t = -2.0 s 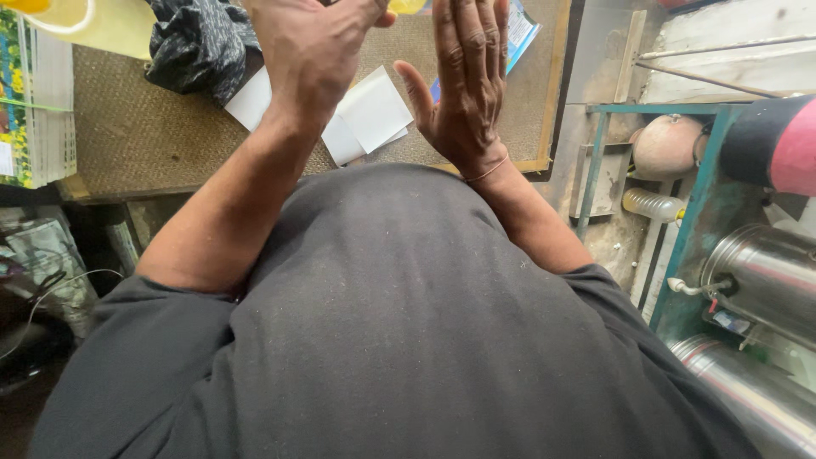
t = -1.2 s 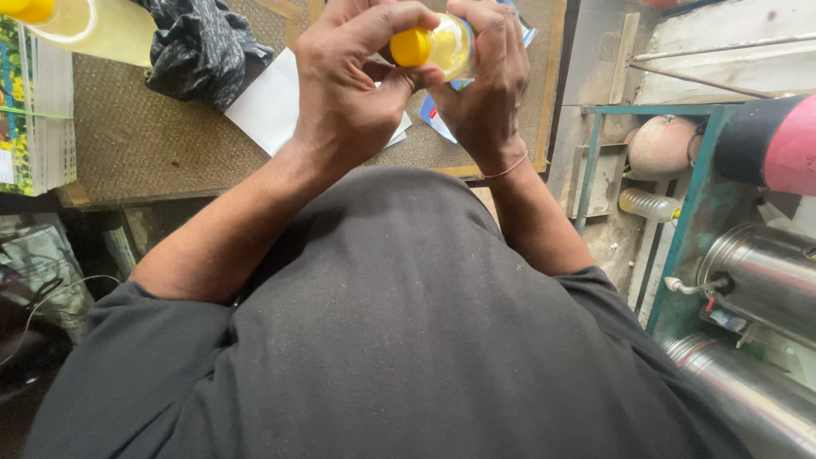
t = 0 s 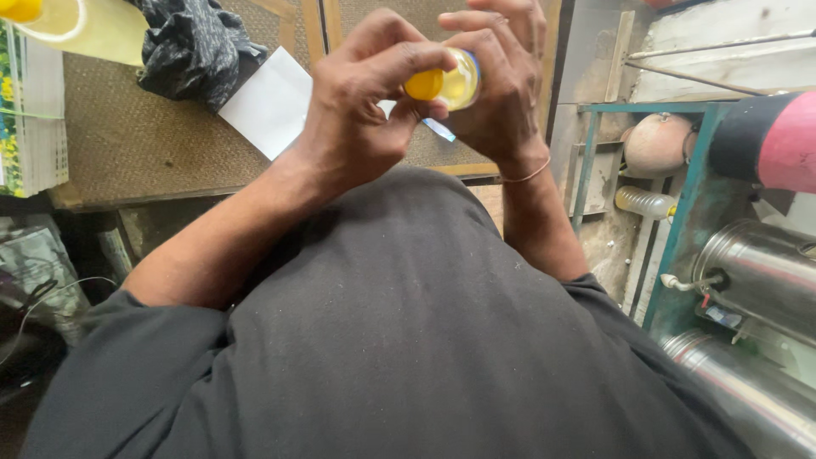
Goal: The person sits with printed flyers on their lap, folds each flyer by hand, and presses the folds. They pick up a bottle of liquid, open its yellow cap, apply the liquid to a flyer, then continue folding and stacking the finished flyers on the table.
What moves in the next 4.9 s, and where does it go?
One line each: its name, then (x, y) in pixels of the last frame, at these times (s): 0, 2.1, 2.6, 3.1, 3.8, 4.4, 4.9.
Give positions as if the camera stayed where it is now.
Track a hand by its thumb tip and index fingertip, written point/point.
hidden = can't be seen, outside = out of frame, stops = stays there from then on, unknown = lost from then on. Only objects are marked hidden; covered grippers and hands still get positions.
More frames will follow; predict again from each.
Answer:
blue printed sticker label: (439, 129) (439, 129) (439, 129) (521, 123) (517, 181) (532, 179) (569, 189)
white sticker backing paper: hidden hidden hidden (511, 106) (477, 149) (486, 135) (552, 124)
right hand: (417, 79)/(453, 50) (567, 10)/(583, 6) (484, 113)/(501, 105) (547, 98)/(552, 104) (511, 145)/(508, 128) (517, 166)/(516, 149) (597, 128)/(600, 130)

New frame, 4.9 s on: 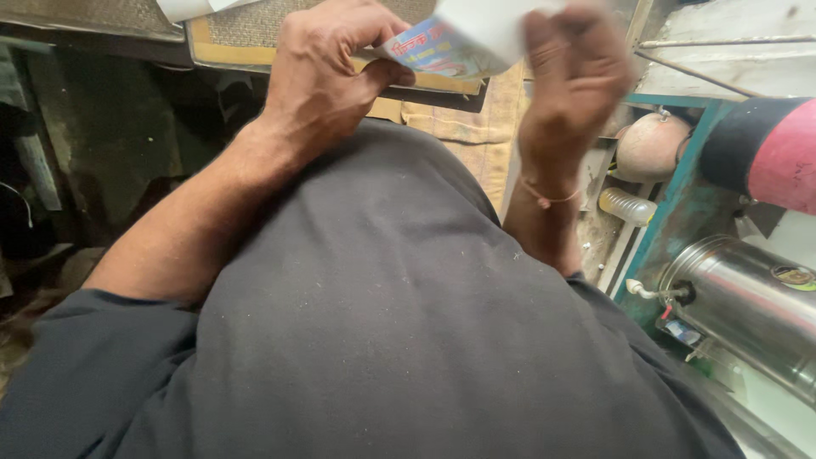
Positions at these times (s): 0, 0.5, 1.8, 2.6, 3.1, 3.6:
blue printed sticker label: (440, 46) outside outside outside (753, 57) (778, 12)
white sticker backing paper: (491, 20) (421, 92) (412, 27) (394, 70) outside outside
left hand: (409, 67)/(403, 54) outside outside outside outside outside
right hand: (544, 24)/(548, 28) (481, 58)/(496, 69) (470, 22)/(488, 18) (493, 20)/(492, 27) (684, 102)/(692, 65) (674, 73)/(662, 51)

